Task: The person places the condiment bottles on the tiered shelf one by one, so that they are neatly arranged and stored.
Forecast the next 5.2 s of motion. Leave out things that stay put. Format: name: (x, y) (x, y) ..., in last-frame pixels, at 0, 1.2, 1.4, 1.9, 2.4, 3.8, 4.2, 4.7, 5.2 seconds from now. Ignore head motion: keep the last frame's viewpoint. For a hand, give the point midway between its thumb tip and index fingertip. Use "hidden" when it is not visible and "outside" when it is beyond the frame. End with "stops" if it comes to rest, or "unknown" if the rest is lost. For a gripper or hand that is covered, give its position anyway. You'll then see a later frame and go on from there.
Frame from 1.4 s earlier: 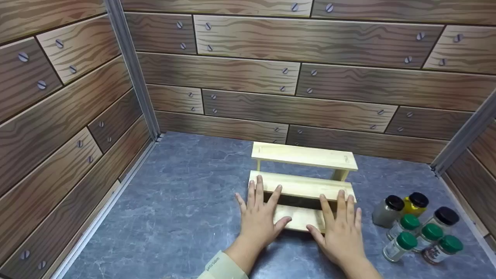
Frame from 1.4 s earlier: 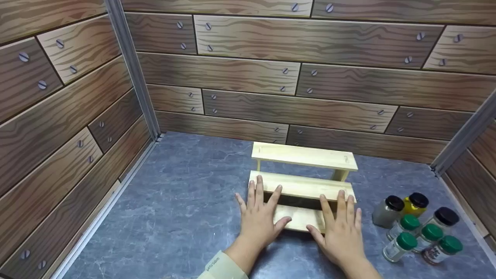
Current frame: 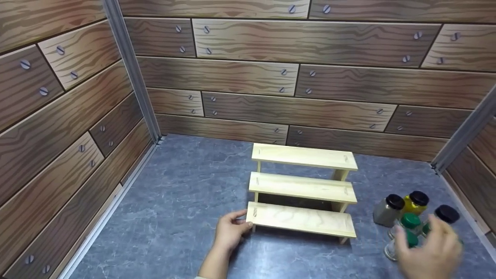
green-capped bottle of pale spice: (398, 246) (366, 198) (340, 170) (321, 148) (320, 147) (280, 142) stops
green-capped bottle of red spice: (441, 248) (441, 248) (441, 248) (441, 248) (441, 248) (441, 248) (441, 248) (442, 248) (458, 229)
right hand: (413, 222) (376, 196) (353, 169) (331, 142) (326, 148) (345, 183) (441, 226) (452, 240) (458, 222)

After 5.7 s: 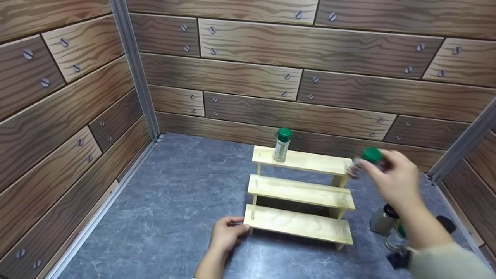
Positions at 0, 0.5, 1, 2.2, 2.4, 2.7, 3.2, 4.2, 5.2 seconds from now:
green-capped bottle of red spice: (364, 163) (312, 148) (302, 149) stops
green-capped bottle of herbs: (425, 243) (425, 243) (425, 243) (425, 243) (425, 243) (427, 246) (426, 180) (326, 153) (326, 152)
right hand: (369, 162) (319, 145) (311, 146) (434, 232) (431, 235) (428, 240) (423, 180) (333, 147) (415, 199)

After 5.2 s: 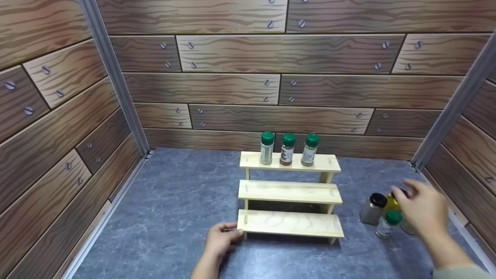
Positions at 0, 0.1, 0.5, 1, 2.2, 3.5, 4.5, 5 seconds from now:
green-capped bottle with white label: (388, 224) (388, 224) (389, 224) (392, 203) (328, 150) stops
black-capped round bottle of beige spice: (419, 212) (419, 212) (419, 212) (419, 212) (419, 212) (417, 217) (324, 179) (279, 177)
right hand: (397, 186) (404, 198) (395, 217) (393, 202) (335, 148) (426, 211) (330, 180) (284, 176)

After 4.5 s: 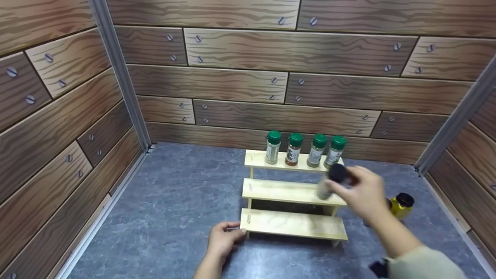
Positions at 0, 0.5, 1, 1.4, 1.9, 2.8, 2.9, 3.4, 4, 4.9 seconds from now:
black-capped round bottle of beige spice: (331, 181) (284, 177) (272, 176) stops
black-capped jar of grey pepper: (377, 212) (377, 212) (377, 212) (377, 212) (377, 212) (375, 213) (375, 213) (375, 184) (312, 185) (297, 181)
right hand: (337, 182) (290, 177) (278, 176) (287, 173) (375, 174) (383, 204) (382, 204) (379, 180) (318, 180) (304, 176)

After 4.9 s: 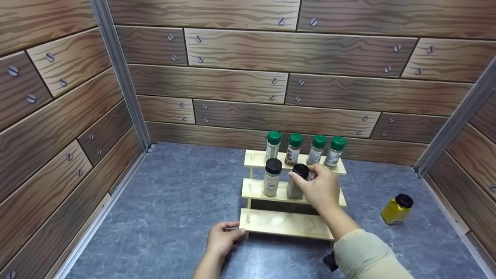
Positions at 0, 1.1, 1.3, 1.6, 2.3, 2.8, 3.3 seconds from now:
black-capped jar of yellow spice: (397, 209) (397, 209) (397, 209) (400, 209) (385, 196) (347, 185) hidden
right hand: (304, 176) (405, 203) (416, 207) (409, 199) (391, 191) (355, 177) unknown

